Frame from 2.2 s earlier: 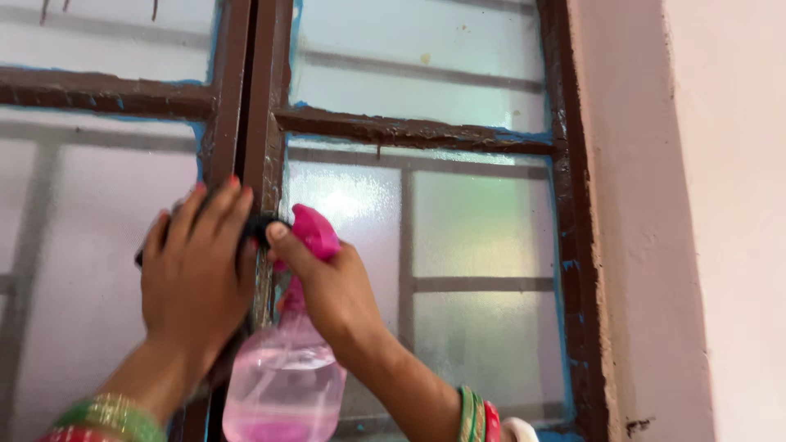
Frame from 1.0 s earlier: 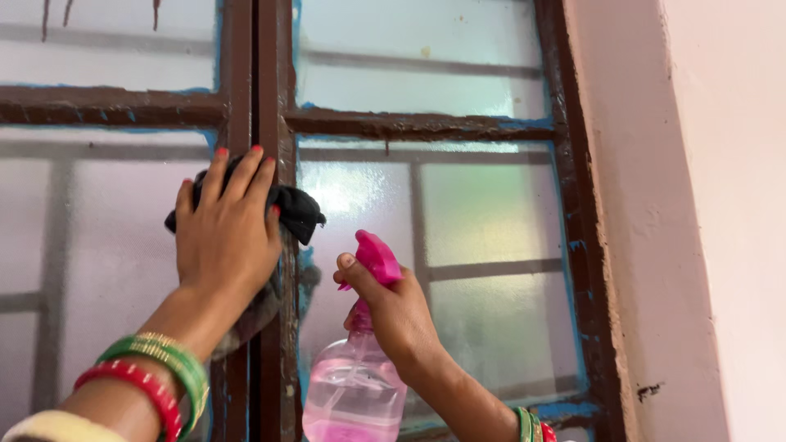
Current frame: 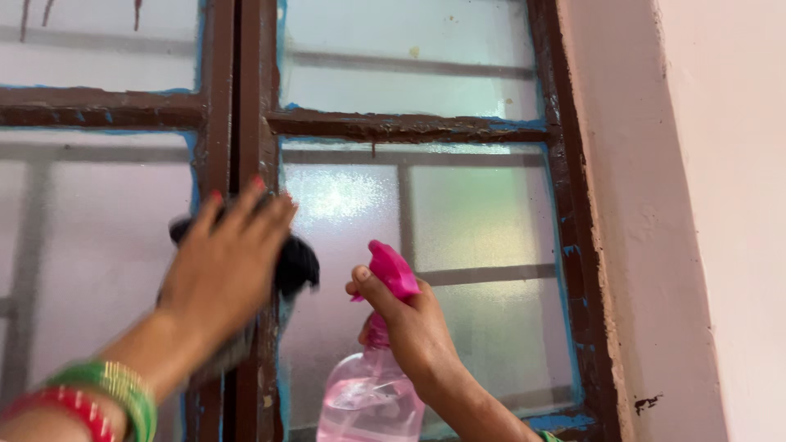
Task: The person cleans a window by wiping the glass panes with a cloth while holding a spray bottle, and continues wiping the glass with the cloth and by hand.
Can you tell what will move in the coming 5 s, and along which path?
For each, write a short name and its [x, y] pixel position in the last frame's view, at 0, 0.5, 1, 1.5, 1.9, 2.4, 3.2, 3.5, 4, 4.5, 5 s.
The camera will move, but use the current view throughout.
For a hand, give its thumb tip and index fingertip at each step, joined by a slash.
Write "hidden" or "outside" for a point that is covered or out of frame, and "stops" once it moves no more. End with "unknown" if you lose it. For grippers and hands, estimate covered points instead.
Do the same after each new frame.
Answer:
black cleaning cloth: [242, 276] [258, 348] [289, 296] [302, 258] [343, 337] [385, 339] [396, 276] [407, 315] [441, 320] [438, 317] [425, 314]
pink spray bottle: [376, 366] [387, 379] [397, 396] [417, 363] [456, 367] [489, 365] [505, 328] [532, 350] [555, 355] [571, 371] [544, 371]
left hand: [256, 249]/[296, 198] [283, 331]/[315, 275] [309, 286]/[329, 236] [332, 244]/[332, 198] [369, 330]/[379, 279] [406, 330]/[418, 274] [424, 266]/[428, 221] [438, 297]/[444, 253] [456, 303]/[474, 264] [463, 298]/[472, 261] [455, 300]/[465, 258]
right hand: [358, 269]/[356, 291] [371, 282]/[380, 266] [387, 307]/[382, 327] [414, 267]/[404, 284] [432, 269]/[423, 287] [466, 264]/[455, 289] [490, 233]/[486, 231] [498, 255]/[493, 278] [532, 256]/[518, 281] [554, 271]/[539, 284] [532, 273]/[516, 292]

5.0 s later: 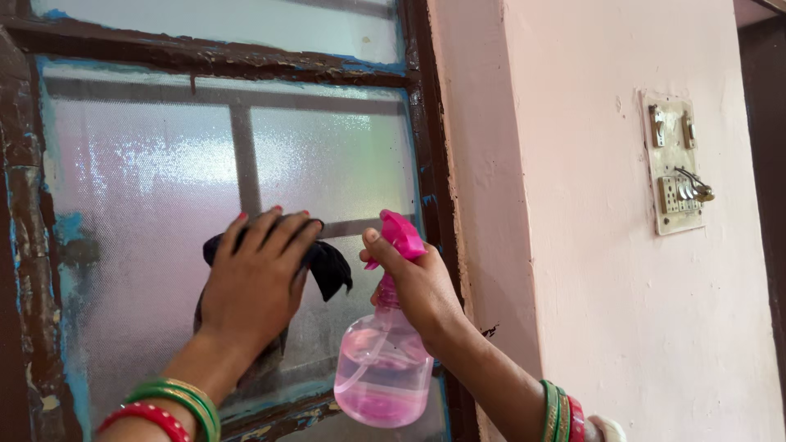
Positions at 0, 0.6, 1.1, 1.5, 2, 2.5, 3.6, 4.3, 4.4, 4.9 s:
black cleaning cloth: [268, 285] [276, 260] [304, 282] [304, 239] [274, 229] [203, 255] [151, 255] [138, 303] [158, 335] [215, 290]
pink spray bottle: [387, 329] [387, 305] [408, 302] [435, 302] [447, 296] [409, 307] [337, 335] [301, 327] [301, 326] [393, 300]
left hand: [304, 267]/[312, 221] [321, 246]/[328, 204] [349, 274]/[358, 232] [343, 218]/[343, 176] [310, 206]/[319, 166] [237, 225]/[240, 176] [183, 229]/[187, 172] [165, 265]/[159, 210] [196, 303]/[201, 249] [229, 253]/[228, 203]
right hand: [373, 231]/[367, 253] [369, 210]/[368, 240] [394, 205]/[391, 238] [428, 209]/[418, 240] [437, 201]/[421, 231] [395, 210]/[374, 228] [308, 232]/[302, 247] [271, 213]/[271, 247] [268, 212]/[270, 244] [359, 196]/[348, 227]

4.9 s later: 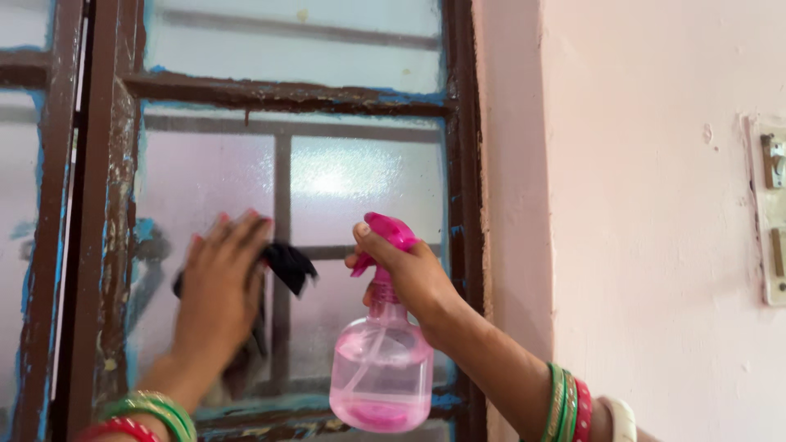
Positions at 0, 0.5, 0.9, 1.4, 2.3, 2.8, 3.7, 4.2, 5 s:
black cleaning cloth: [239, 295] [242, 262] [254, 274] [236, 262] [265, 328] [312, 329] [312, 328] [261, 410] outside
pink spray bottle: [384, 331] [429, 338] [408, 337] [342, 311] [386, 342] [429, 358] [442, 406] outside outside
left hand: [257, 264]/[260, 221] [257, 228]/[259, 185] [271, 243]/[276, 202] [254, 234]/[248, 192] [295, 320]/[311, 279] [336, 304]/[345, 267] [330, 307]/[337, 268] [270, 384]/[275, 340] outside/[289, 401]
right hand: [359, 225]/[355, 252] [407, 235]/[399, 263] [381, 240]/[378, 267] [322, 216]/[321, 235] [363, 244]/[360, 265] [412, 266]/[407, 284] [421, 310]/[413, 327] [379, 379]/[370, 404] outside

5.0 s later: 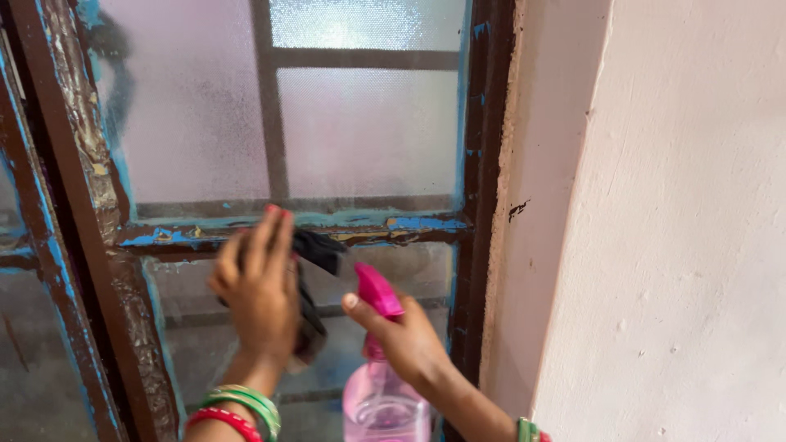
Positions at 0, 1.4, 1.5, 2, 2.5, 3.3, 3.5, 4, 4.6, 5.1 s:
black cleaning cloth: [285, 280] [219, 291] [253, 290] [297, 295] [323, 334] [367, 250] [369, 290] [346, 252] [321, 228] [326, 341]
pink spray bottle: [384, 371] [291, 374] [310, 368] [364, 348] [404, 344] [431, 318] [438, 313] [416, 306] [383, 300] [390, 392]
left hand: [297, 260]/[291, 217] [226, 274]/[202, 234] [250, 273]/[227, 231] [308, 277]/[300, 234] [338, 315]/[344, 274] [379, 239]/[404, 209] [395, 281]/[415, 248] [374, 234]/[387, 203] [347, 211]/[355, 179] [345, 319]/[358, 291]
right hand: [349, 299]/[360, 323] [261, 298]/[273, 306] [284, 292]/[295, 304] [355, 271]/[356, 277] [404, 263]/[398, 273] [442, 245]/[436, 245] [455, 241]/[444, 242] [422, 239]/[419, 233] [391, 235]/[387, 231] [390, 328]/[388, 324]

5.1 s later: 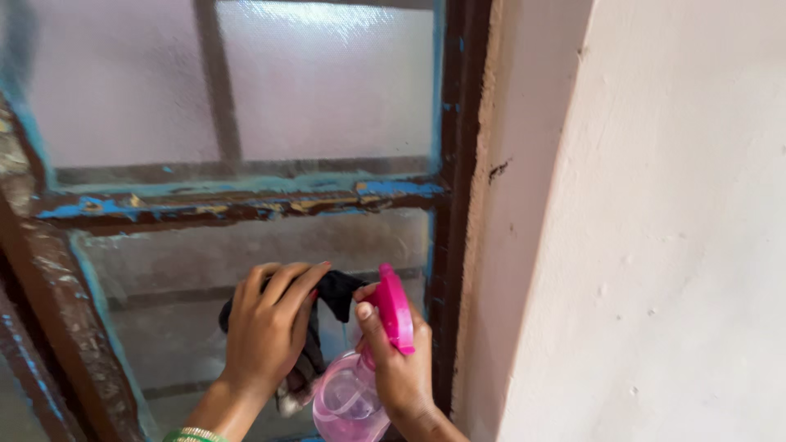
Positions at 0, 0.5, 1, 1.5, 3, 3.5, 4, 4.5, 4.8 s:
black cleaning cloth: [292, 319] [311, 394] [310, 419] [302, 437] [136, 19] outside outside outside [238, 27]
pink spray bottle: [362, 368] [371, 427] [370, 435] outside hidden hidden hidden hidden hidden
left hand: [313, 295]/[327, 265] [324, 359]/[333, 330] [329, 386]/[338, 359] [320, 406]/[329, 378] outside outside outside outside outside
right hand: [361, 303]/[359, 298] [366, 366]/[376, 356] [364, 384]/[386, 366] [348, 430]/[382, 392] [181, 64]/outside [144, 62]/outside outside outside [216, 45]/outside

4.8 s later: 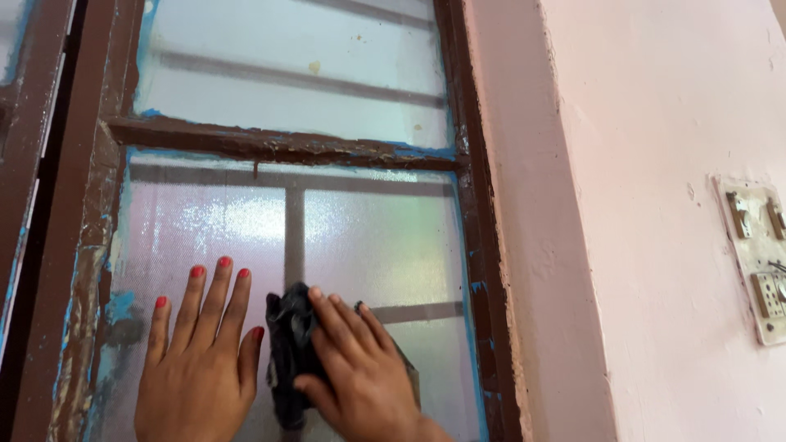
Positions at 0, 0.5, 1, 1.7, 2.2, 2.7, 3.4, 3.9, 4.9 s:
black cleaning cloth: [319, 354] [311, 355] [303, 352] [318, 262] [299, 289] [259, 398] [305, 280] [308, 291] [295, 359]
left hand: [256, 333]/[240, 276] [254, 330]/[241, 274] [253, 334]/[240, 280] [239, 329]/[237, 276] [207, 299]/[191, 244] [195, 301]/[189, 246] [187, 314]/[187, 262] [182, 322]/[184, 267] [180, 322]/[182, 268]
right hand: [301, 373]/[329, 327] [302, 377]/[326, 315] [308, 370]/[320, 313] [325, 268]/[333, 212] [304, 308]/[299, 249] [279, 409]/[254, 364] [313, 290]/[296, 253] [319, 304]/[295, 267] [320, 368]/[265, 355]

